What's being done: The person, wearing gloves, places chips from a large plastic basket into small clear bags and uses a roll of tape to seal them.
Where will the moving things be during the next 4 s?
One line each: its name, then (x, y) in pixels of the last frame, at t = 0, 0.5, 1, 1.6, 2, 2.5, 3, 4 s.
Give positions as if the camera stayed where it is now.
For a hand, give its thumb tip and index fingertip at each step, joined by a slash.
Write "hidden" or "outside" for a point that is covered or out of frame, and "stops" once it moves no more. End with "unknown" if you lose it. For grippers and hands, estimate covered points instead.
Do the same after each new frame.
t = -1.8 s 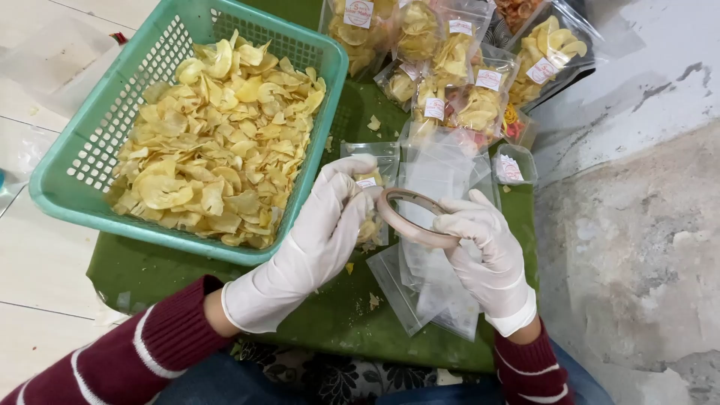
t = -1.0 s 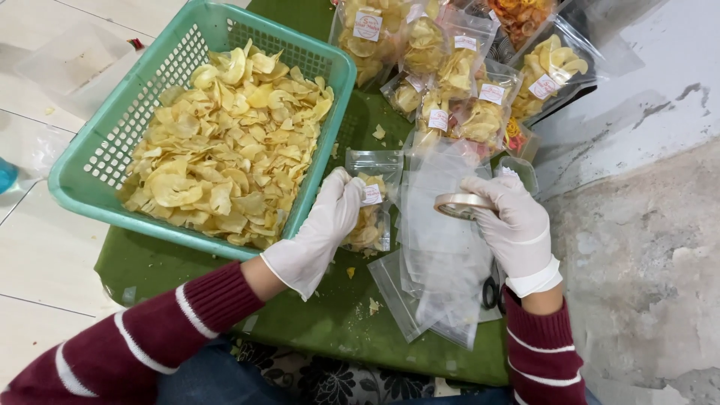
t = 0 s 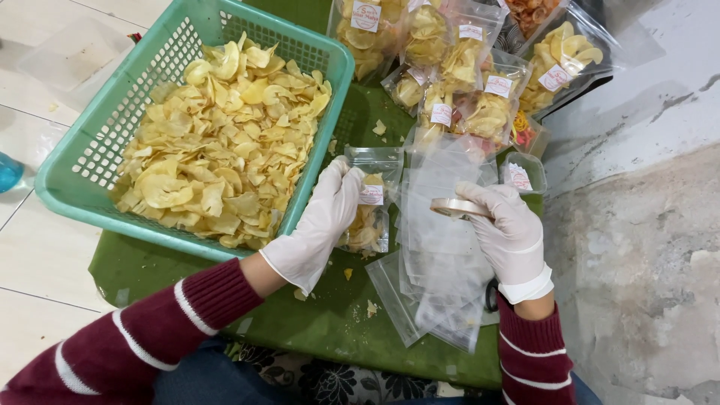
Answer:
roll of tape: (462, 208) (454, 210) (453, 208) (477, 212) (479, 221) (468, 221) stops
left hand: (342, 175)/(343, 180) (350, 210)/(334, 211) (345, 208)/(331, 195) (373, 196)/(376, 189) (380, 224)/(392, 200) (374, 222)/(379, 202) (369, 215)/(367, 196) (363, 211)/(364, 185)
right hand: (465, 204)/(464, 188) (445, 196)/(451, 181) (449, 195)/(457, 184) (488, 191)/(480, 191) (491, 201)/(482, 201) (476, 206)/(472, 200) stops

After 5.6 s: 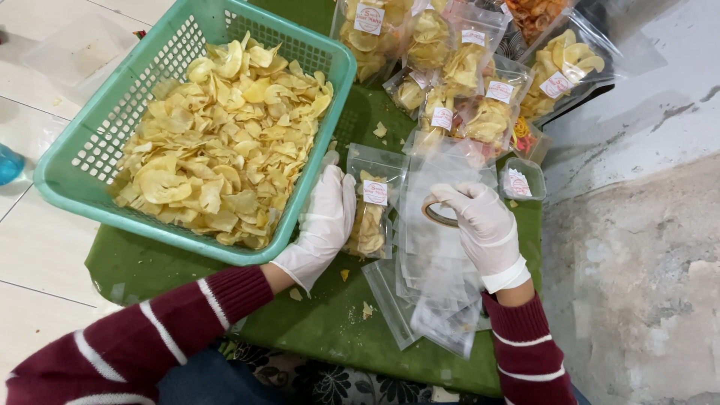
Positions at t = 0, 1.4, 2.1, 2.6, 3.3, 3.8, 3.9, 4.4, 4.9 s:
left hand: (310, 182)/(352, 179) (354, 185)/(344, 196) (360, 195)/(351, 177) (373, 199)/(373, 182) (352, 174)/(356, 174) (353, 238)/(360, 173) (350, 232)/(361, 180) (351, 238)/(379, 186) (372, 214)/(402, 187)
right hand: (452, 204)/(436, 189) (447, 201)/(424, 191) (443, 202)/(421, 191) (444, 204)/(423, 193) (445, 206)/(426, 195) (440, 208)/(425, 197) (440, 208)/(425, 197) (436, 208)/(424, 198) (431, 209)/(422, 200)

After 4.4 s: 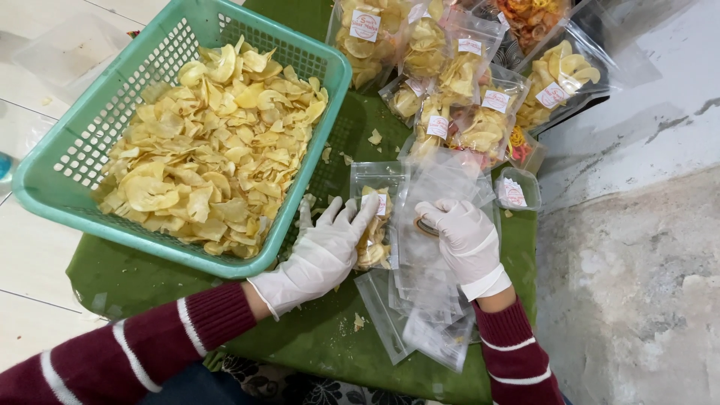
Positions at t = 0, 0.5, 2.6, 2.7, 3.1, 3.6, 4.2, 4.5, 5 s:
roll of tape: (440, 223) (440, 222) (424, 245) stops
black-handled scissors: hidden hidden (493, 302) (493, 302) (493, 302) (499, 299) (463, 279) (438, 270) (435, 252)
left hand: (344, 250)/(373, 199) (366, 226)/(396, 200) (345, 231)/(378, 210) (336, 219)/(370, 205) (348, 229)/(380, 207) (339, 233)/(369, 208) (344, 236)/(373, 205) stops
right hand: (430, 221)/(419, 211) (425, 222)/(416, 212) (478, 301)/(493, 277) (484, 310)/(495, 276) (493, 320)/(502, 278) (501, 317)/(503, 288) (458, 302)/(463, 259) (441, 301)/(439, 255) (446, 280)/(441, 250)

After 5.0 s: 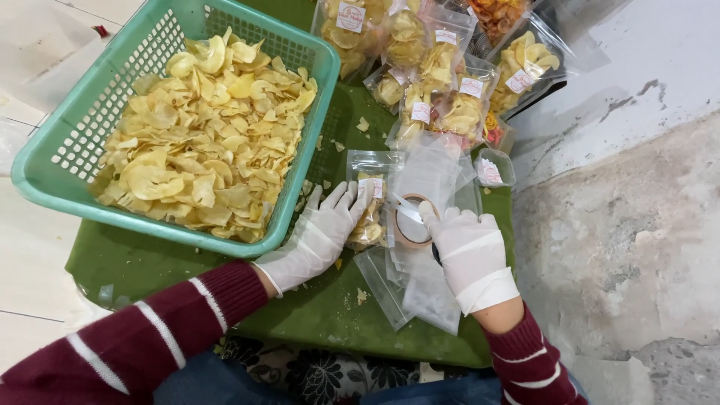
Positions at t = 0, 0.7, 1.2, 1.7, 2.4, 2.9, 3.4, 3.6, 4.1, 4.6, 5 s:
roll of tape: (415, 220) (415, 220) (415, 220) (415, 220) (415, 220) (415, 220) (415, 220) (414, 212) (444, 209) (433, 214) (433, 216)
black-handled scissors: (428, 224) (432, 210) (427, 218) (426, 208) (433, 204) (473, 202) (461, 251) stops
right hand: (439, 249)/(432, 223) (450, 226)/(448, 221) (445, 238)/(443, 231) (443, 222)/(446, 220) (454, 216)/(453, 210) (478, 232)/(472, 186) (448, 237)/(437, 210) (418, 237)/(415, 228) (448, 231)/(448, 234) (435, 235)/(441, 235) (425, 219)/(402, 183)

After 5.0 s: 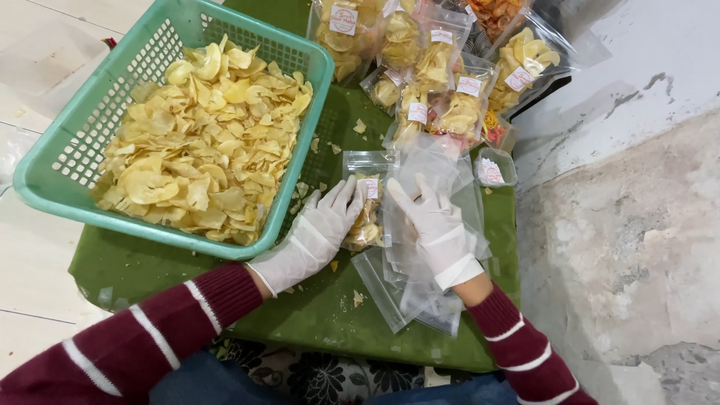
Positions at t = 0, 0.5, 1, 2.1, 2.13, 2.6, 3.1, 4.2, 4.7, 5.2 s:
left hand: (342, 213)/(361, 189) (341, 215)/(359, 183) (341, 233)/(353, 184) (344, 224)/(364, 185) (343, 224)/(364, 185) (344, 223)/(363, 187) (343, 232)/(364, 189) (343, 219)/(366, 192) stops
right hand: (420, 221)/(396, 185) (402, 219)/(389, 189) (387, 203)/(386, 191) (404, 191)/(392, 160) (405, 196)/(391, 164) (376, 208)/(375, 196) (372, 206)/(367, 196) (371, 212)/(366, 202) (369, 202)/(373, 201) (375, 201)/(377, 207)

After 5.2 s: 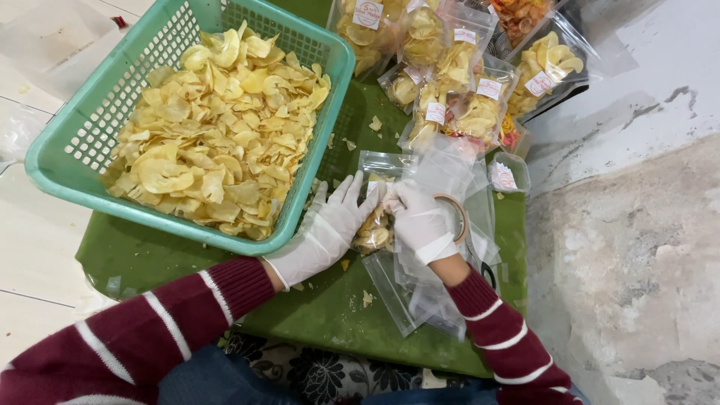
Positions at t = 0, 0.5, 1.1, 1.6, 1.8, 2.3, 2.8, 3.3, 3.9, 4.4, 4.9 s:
right hand: (388, 200)/(389, 206) (388, 206)/(399, 214) (383, 206)/(390, 203) (384, 201)/(387, 197) (389, 201)/(388, 205) (425, 206)/(426, 206) (496, 193)/(491, 202) (524, 223)/(525, 224) (549, 214)/(549, 213) (454, 212)/(449, 192) (395, 187)/(411, 174)

